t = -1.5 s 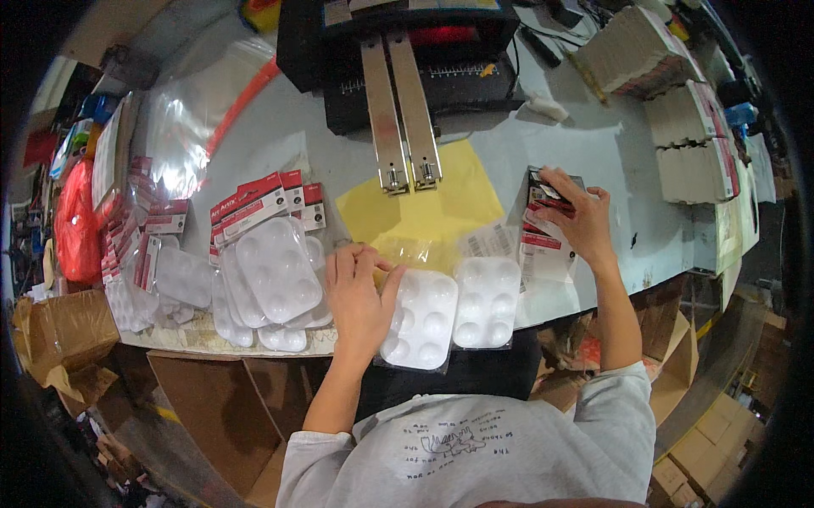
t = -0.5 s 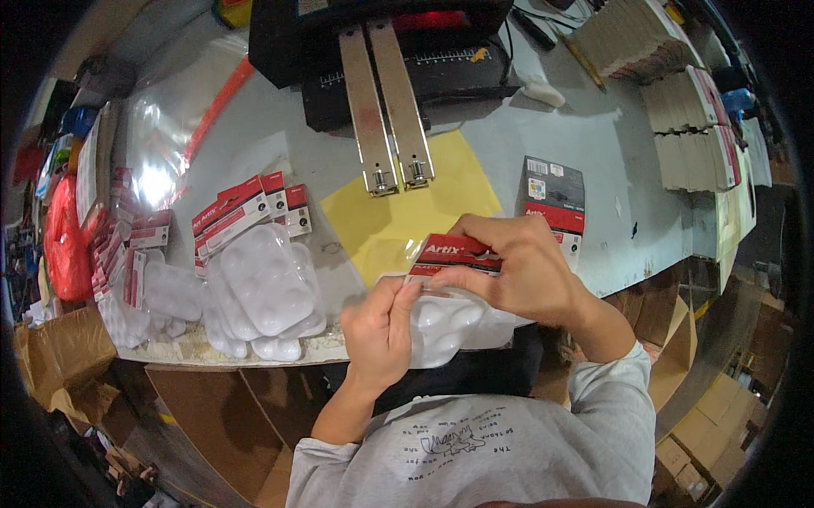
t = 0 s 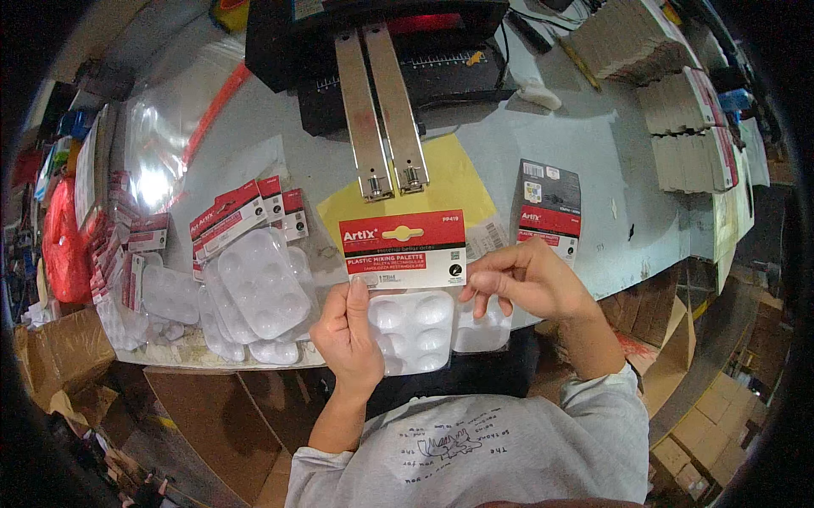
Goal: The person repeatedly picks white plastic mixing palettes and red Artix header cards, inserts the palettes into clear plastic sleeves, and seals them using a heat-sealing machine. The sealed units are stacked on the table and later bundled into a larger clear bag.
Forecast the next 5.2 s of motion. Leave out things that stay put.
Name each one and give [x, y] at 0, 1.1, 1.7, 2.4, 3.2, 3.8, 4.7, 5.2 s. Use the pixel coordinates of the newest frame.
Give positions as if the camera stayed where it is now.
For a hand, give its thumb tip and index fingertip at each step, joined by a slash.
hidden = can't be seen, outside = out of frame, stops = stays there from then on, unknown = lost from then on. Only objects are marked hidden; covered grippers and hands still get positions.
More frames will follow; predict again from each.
white palette in clear sleeve: [413, 330] [293, 291] [278, 273] stops
red Artix header card: [403, 249] [236, 232] [250, 205] stops
white palette in clear sleeve: hidden [406, 320] [421, 328] [415, 329] [402, 265] [229, 291] stops
red Artix header card: [549, 207] [542, 211] [554, 179] [420, 254] [374, 178] [222, 220] [195, 223] [195, 223]
white palette in clear sleeve: hidden hidden hidden hidden [413, 327] [413, 327] [421, 342] [428, 336]
left hand: [356, 282]/[369, 288] [275, 267]/[251, 260] [379, 281]/[388, 279] [373, 280]/[379, 284] [342, 213]/[354, 224] [307, 276]/[296, 237] [393, 285]/[407, 276] [414, 292]/[424, 281]
right hand: [471, 277]/[466, 290] [529, 258]/[535, 168] [531, 188]/[542, 157] [466, 265]/[479, 245] [440, 194]/[432, 205] [540, 248]/[545, 158] [543, 238]/[545, 143] [537, 220]/[540, 185]

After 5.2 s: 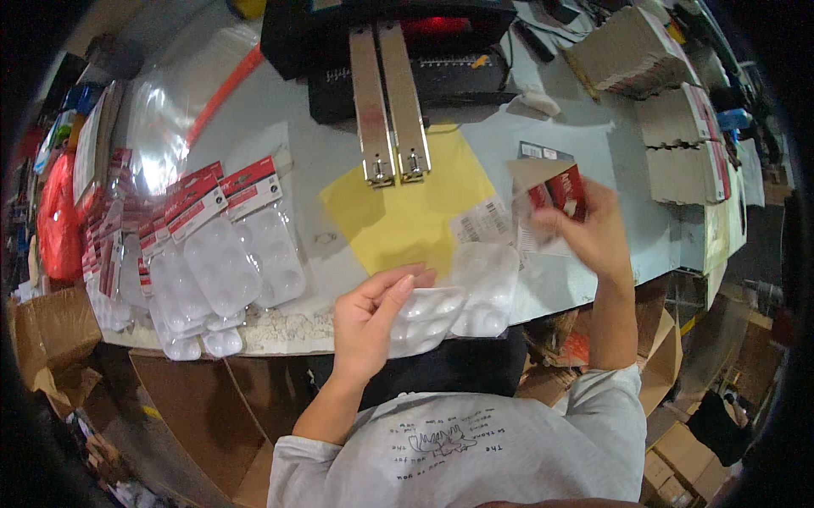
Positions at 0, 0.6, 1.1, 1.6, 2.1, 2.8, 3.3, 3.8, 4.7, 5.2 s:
white palette in clear sleeve: [422, 320] [431, 329] [412, 317] [395, 249] [387, 290] [413, 391] [446, 406] [428, 463] [447, 455] [447, 437]
red Artix header card: [551, 192] [457, 262] [405, 242] [378, 167] [380, 208] [404, 292] [468, 315] [454, 367] [426, 398] [422, 375]
left hand: [408, 281]/[418, 272] [413, 289]/[413, 292] [360, 266]/[373, 275] [337, 192]/[349, 211] [336, 226]/[346, 246] [347, 302]/[360, 301] [353, 357]/[355, 315] [431, 386]/[409, 324] [431, 397]/[428, 380] [430, 374]/[425, 368]
right hand: [531, 217]/[536, 185] [450, 290]/[460, 241] [459, 264]/[455, 278] [452, 168]/[446, 174] [509, 188]/[496, 231] [443, 324]/[447, 300] [508, 302]/[489, 302] [493, 375]/[460, 372] [440, 402]/[423, 369] [430, 385]/[429, 344]

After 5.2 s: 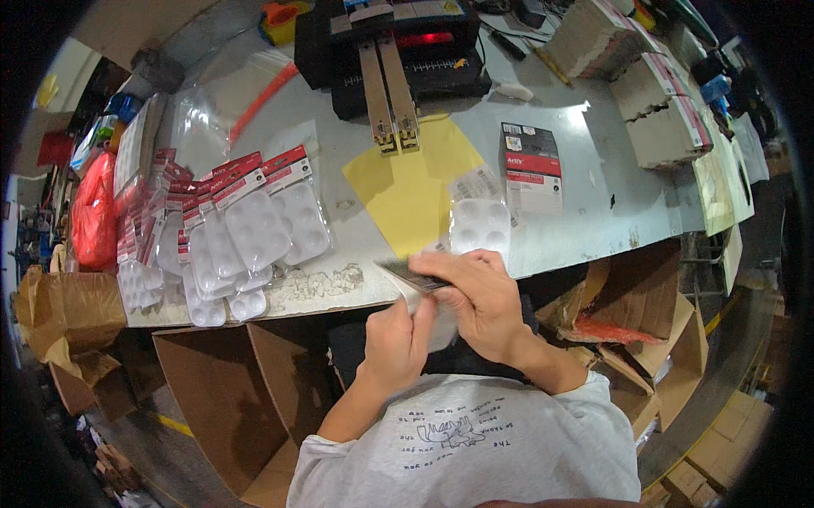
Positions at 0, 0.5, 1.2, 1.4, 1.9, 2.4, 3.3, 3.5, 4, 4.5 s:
white palette in clear sleeve: [439, 324] [438, 309] [456, 329] [451, 338] [466, 308] [510, 291] [440, 299] [421, 280] [412, 289] [435, 294]
red Artix header card: [417, 277] [410, 252] [423, 245] [427, 242] [452, 221] [515, 215] [421, 223] [407, 216] [408, 218] [394, 238]
left hand: [432, 304]/[429, 302] [418, 281]/[345, 223] [428, 285]/[438, 262] [431, 267]/[434, 250] [436, 261]/[438, 253] [632, 301]/[657, 271] [405, 263]/[411, 251] [381, 249]/[391, 237] [383, 248]/[388, 237] [408, 278]/[412, 270]
right hand: [430, 303]/[427, 264] [466, 263]/[462, 261] [460, 285]/[460, 269] [458, 280]/[460, 266] [480, 263]/[486, 251] [545, 253]/[541, 243] [471, 238]/[466, 245] [453, 234]/[451, 235] [438, 238]/[460, 177] [433, 286]/[409, 244]

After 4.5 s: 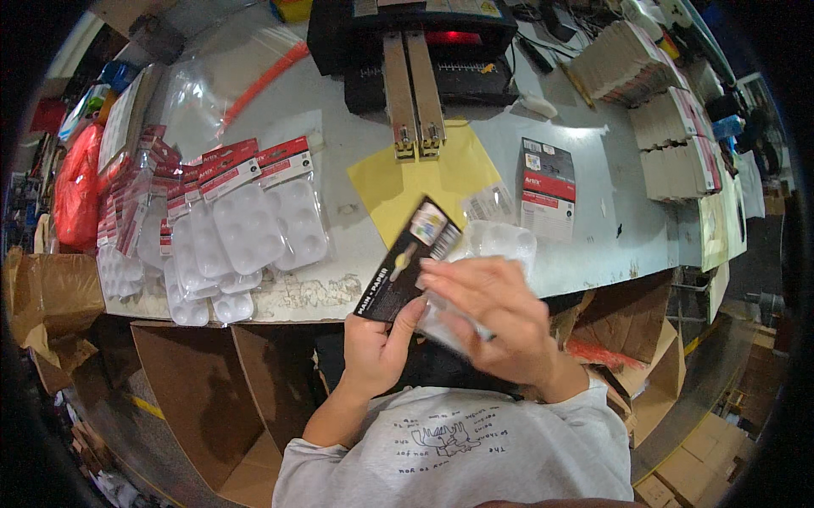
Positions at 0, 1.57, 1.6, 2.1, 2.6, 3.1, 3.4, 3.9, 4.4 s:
white palette in clear sleeve: [448, 325] [479, 326] [475, 330] [446, 350] [440, 355] [458, 296] [456, 334] [439, 350] [440, 336]
red Artix header card: [407, 260] [517, 239] [511, 237] [450, 261] [435, 274] [467, 227] [470, 252] [490, 276] [464, 259]
left hand: [417, 303]/[421, 292] [484, 327]/[479, 263] [484, 336]/[480, 268] [437, 297]/[443, 289] [446, 309]/[447, 297] [475, 292]/[463, 290] [459, 284]/[460, 280] [436, 303]/[448, 292] [438, 278]/[433, 279]
right hand: [447, 318]/[431, 276] [502, 294]/[486, 263] [514, 283]/[490, 262] [495, 293]/[513, 266] [462, 311]/[464, 288] [543, 288]/[548, 276] [663, 300]/[670, 275] [474, 289]/[488, 264] [457, 274]/[465, 242]

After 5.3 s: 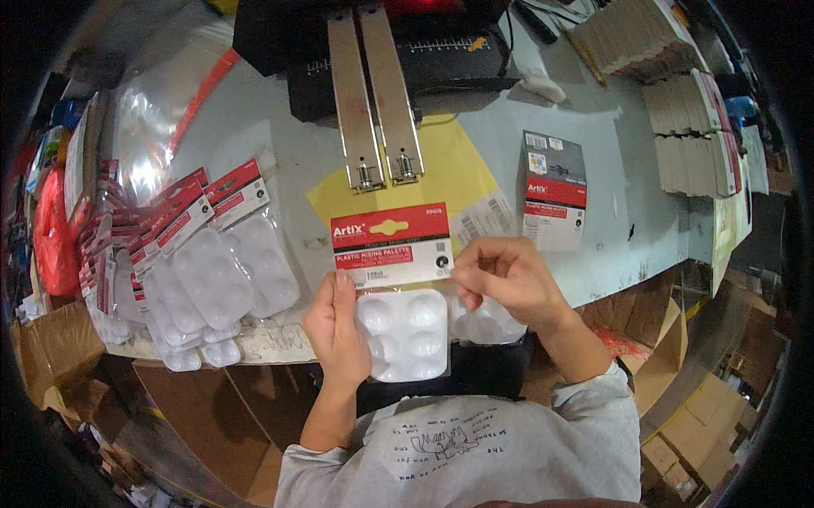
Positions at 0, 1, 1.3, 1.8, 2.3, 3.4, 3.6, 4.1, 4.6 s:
white palette in clear sleeve: [403, 334] [249, 279] stops
red Artix header card: [392, 245] [221, 207] stops
white palette in clear sleeve: [486, 315] [486, 315] [480, 295] [447, 299] [430, 330] [415, 332] [401, 327] [394, 301] [388, 280]
red Artix header card: [555, 192] [555, 192] [555, 192] [549, 192] [554, 200] [432, 262] [400, 244] [380, 212] [372, 176]
yellow paper sheet: [410, 190] [410, 190] [374, 208] [321, 214] stops
barcode label sheet: [485, 221] [485, 221] [453, 218] [412, 216] stops
left hand: [337, 272]/[361, 276] [452, 286]/[419, 244] [482, 288]/[437, 235] [401, 262]/[386, 257] [382, 281]/[380, 283] [384, 287]/[386, 286] [353, 276]/[365, 276] [336, 246]/[352, 255] [318, 216]/[322, 223]
right hand: [459, 270]/[455, 279] [569, 182]/[568, 170] [583, 190]/[576, 177] [533, 230]/[544, 135] [534, 228]/[554, 187] [449, 229]/[456, 199] [462, 270]/[458, 269] [444, 228]/[440, 240] [467, 181]/[458, 199]

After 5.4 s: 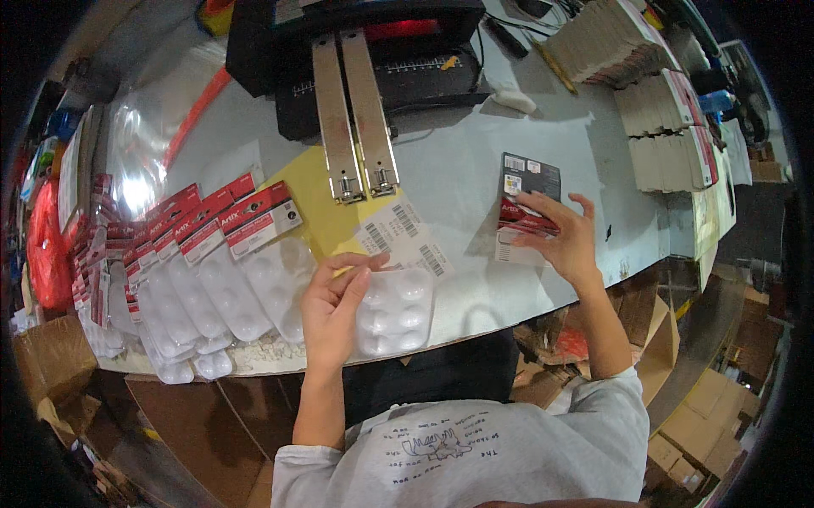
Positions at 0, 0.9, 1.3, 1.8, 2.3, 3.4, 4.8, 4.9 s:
white palette in clear sleeve: [394, 311] [403, 336] [384, 330] [368, 266] [295, 301] hidden hidden hidden
red Artix header card: [528, 208] [421, 259] [383, 252] [350, 183] [251, 224] hidden hidden hidden
left hand: [366, 273]/[366, 258] [377, 291]/[379, 291] [334, 286]/[347, 285] [317, 217]/[334, 225] [267, 263]/[217, 244] [233, 142]/[219, 114] [161, 116]/[155, 103] [158, 117]/[155, 102]
right hand: [517, 247]/[526, 193] [419, 278]/[435, 243] [443, 285]/[440, 293] [414, 198]/[407, 209] [628, 270]/[613, 283] [500, 438]/[494, 453] [496, 460]/[520, 463] [496, 458]/[520, 461]

